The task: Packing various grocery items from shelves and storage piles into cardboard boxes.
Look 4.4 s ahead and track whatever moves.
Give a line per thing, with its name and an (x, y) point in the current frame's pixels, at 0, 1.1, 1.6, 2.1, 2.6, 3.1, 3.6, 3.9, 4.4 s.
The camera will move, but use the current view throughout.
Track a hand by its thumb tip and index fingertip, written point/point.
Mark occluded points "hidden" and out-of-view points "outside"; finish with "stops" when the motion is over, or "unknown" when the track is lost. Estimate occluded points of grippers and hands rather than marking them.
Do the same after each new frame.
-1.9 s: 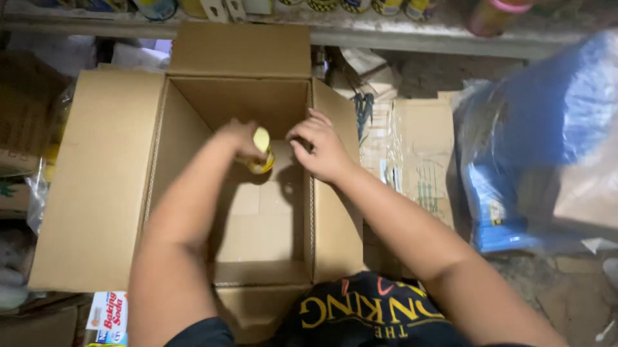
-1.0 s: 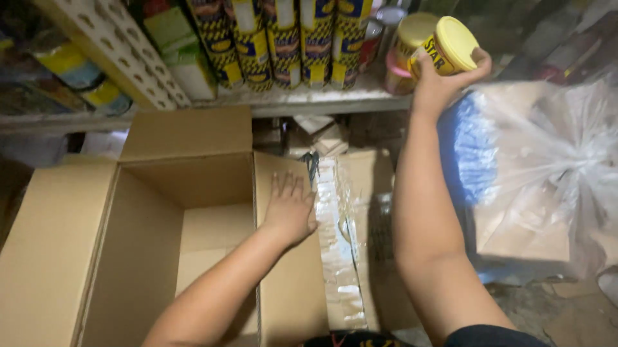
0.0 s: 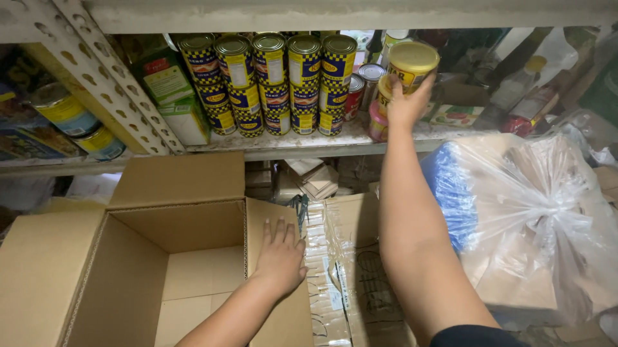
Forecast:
left hand: (304, 270)/(298, 240) outside/(160, 342) outside outside outside outside outside outside outside
right hand: (392, 77)/(438, 67) (320, 337)/(312, 308) outside/(297, 346) outside outside outside outside outside outside

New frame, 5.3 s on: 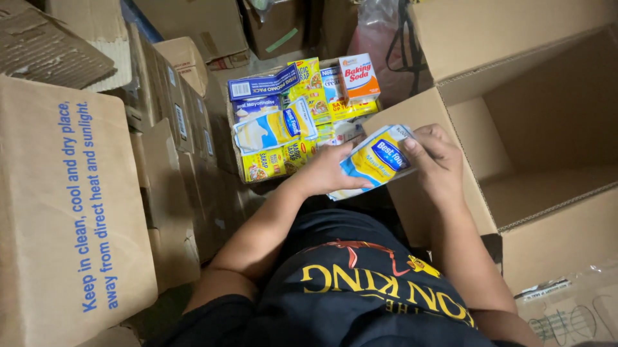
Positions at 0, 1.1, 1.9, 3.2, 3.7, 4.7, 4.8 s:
Best Foods mayo pouch: (375, 161) (360, 139) (349, 140) (409, 127) (382, 135) (372, 149) (370, 153)
Best Foods mayo pouch: (274, 127) (274, 127) (274, 127) (275, 94) (333, 126) (338, 149) (341, 152)
left hand: (366, 188)/(355, 160) (329, 109)/(345, 105) (357, 168)/(348, 142) (276, 80)/(261, 71) (328, 90)/(336, 86) (347, 104)/(360, 97) (365, 117)/(368, 105)
right hand: (406, 145)/(403, 142) (371, 175)/(372, 153) (357, 189)/(358, 162) (381, 182)/(387, 147) (384, 169)/(381, 144) (375, 173)/(382, 143) (376, 172)/(385, 144)

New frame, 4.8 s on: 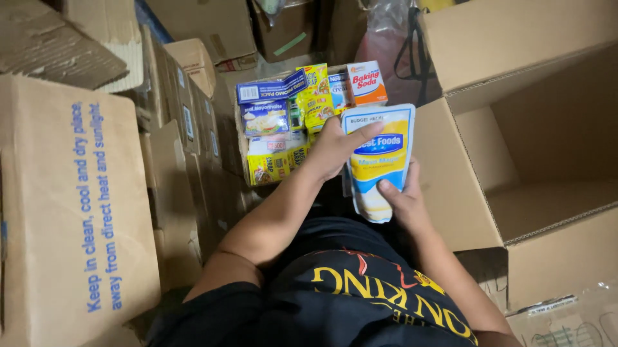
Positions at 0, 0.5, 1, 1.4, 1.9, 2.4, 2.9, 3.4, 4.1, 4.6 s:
Best Foods mayo pouch: (379, 161) (410, 163) (422, 184) (530, 163) (543, 148) (485, 143) (480, 146) (495, 143) (492, 128) (492, 128)
Best Foods mayo pouch: (350, 159) (408, 163) (427, 178) (536, 157) (550, 144) (494, 140) (517, 126) stops
left hand: (377, 127)/(381, 115) (413, 159)/(422, 152) (432, 186)/(441, 175) (557, 136)/(582, 91) (430, 183)/(444, 177) (426, 194)/(442, 188) (439, 187)/(448, 184) (438, 185)/(449, 188) (456, 186)/(481, 175) (354, 67)/(356, 55)
right hand: (385, 181)/(395, 153) (421, 173)/(464, 135) (447, 203)/(453, 191) (582, 184)/(583, 167) (567, 135)/(579, 134) (505, 142)/(508, 147) (473, 150)/(491, 162) (475, 133)/(488, 149) (492, 146)/(506, 147) (467, 111)/(490, 115)

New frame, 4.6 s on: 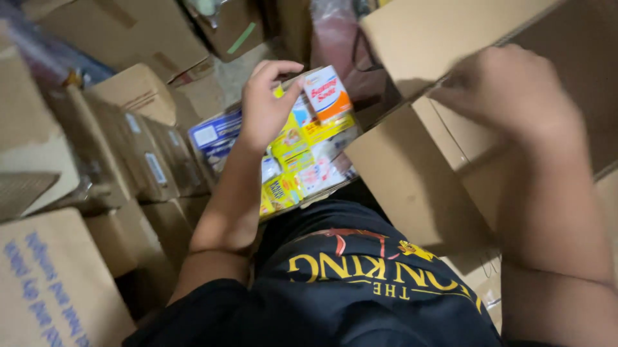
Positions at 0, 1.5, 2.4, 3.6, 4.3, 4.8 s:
orange and white baking soda box: (326, 93) (313, 14) (409, 24) outside (521, 112) (521, 82)
blue Nestle cream twin pack: (314, 120) (312, 104) (318, 111) (528, 55) (500, 101) (500, 93)
left hand: (300, 82)/(297, 69) (297, 101)/(294, 91) (304, 111)/(297, 88) (526, 52)/outside (478, 97)/(493, 70) (486, 97)/(500, 76)
right hand: (431, 98)/(457, 95) outside (475, 47)/(420, 11) (519, 151)/(541, 80) (491, 129)/(514, 116) (483, 120)/(494, 105)

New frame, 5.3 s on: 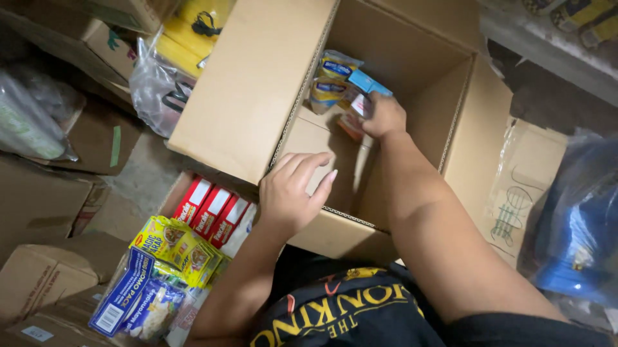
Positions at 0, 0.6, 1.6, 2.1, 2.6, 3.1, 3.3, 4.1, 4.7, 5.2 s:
Best Foods mayo pouch: (327, 93) (327, 93) (327, 93) (327, 93) (327, 93) (327, 93) (330, 91) (319, 68) stops
orange and white baking soda box: (357, 114) (368, 122) (388, 115) (383, 108) stops
yellow Magic Sarap sachet bundle: (180, 251) (180, 251) (180, 251) (180, 251) (180, 251) (180, 251) (180, 251) (180, 251) (180, 251) (156, 238)
yellow Magic Sarap sachet bundle: outside outside outside outside outside outside outside outside outside (171, 338)
left hand: (330, 173)/(327, 156) (330, 169)/(328, 151) (329, 171)/(328, 152) (331, 169)/(328, 150) (329, 163)/(328, 145) (329, 165)/(327, 149) (328, 166)/(324, 150) (215, 162)/(205, 147) (176, 240)/(172, 244) (213, 305)/(197, 275)
right hand: (361, 120)/(371, 104) (374, 126)/(375, 115) (354, 134)/(368, 127) (347, 127)/(355, 118) (345, 124)/(353, 117) (315, 130)/(309, 114) (311, 124)/(307, 99) (304, 103)/(319, 84) (163, 217)/(161, 189) (155, 231)/(157, 233)

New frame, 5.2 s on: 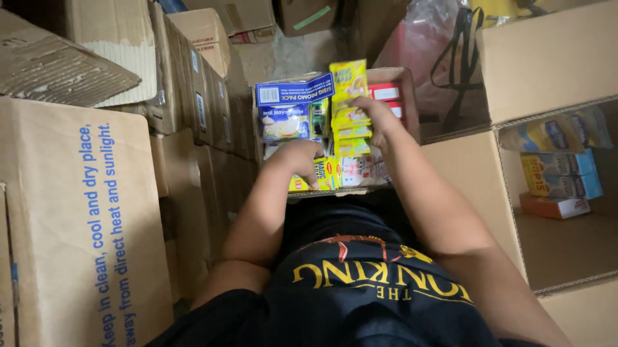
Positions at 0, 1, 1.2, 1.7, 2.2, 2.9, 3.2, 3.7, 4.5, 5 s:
yellow Magic Sarap sachet bundle: (351, 108) (367, 94) (369, 107) (374, 116) (382, 120) stops
yellow Magic Sarap sachet bundle: (315, 174) (385, 96) (390, 92) (384, 100) (392, 91) stops
blue Lady's Choice mayonnaise promo pack: (293, 109) (293, 109) (292, 100) (301, 102) (331, 106) outside outside (616, 191) (528, 195) (508, 190)
left hand: (311, 186)/(319, 158) (342, 73)/(335, 50) (327, 82)/(319, 60) (309, 101)/(306, 86) (330, 86)/(325, 84) (494, 154)/(504, 43) (554, 228)/(596, 186) (568, 209)/(601, 153) (558, 171)/(589, 145) (557, 167)/(585, 147)
right hand: (349, 103)/(341, 105) (381, 93)/(372, 71) (386, 84)/(373, 78) (385, 93)/(412, 78) (361, 113)/(413, 41) outside outside outside (541, 182)/(558, 190) (526, 187)/(535, 183)

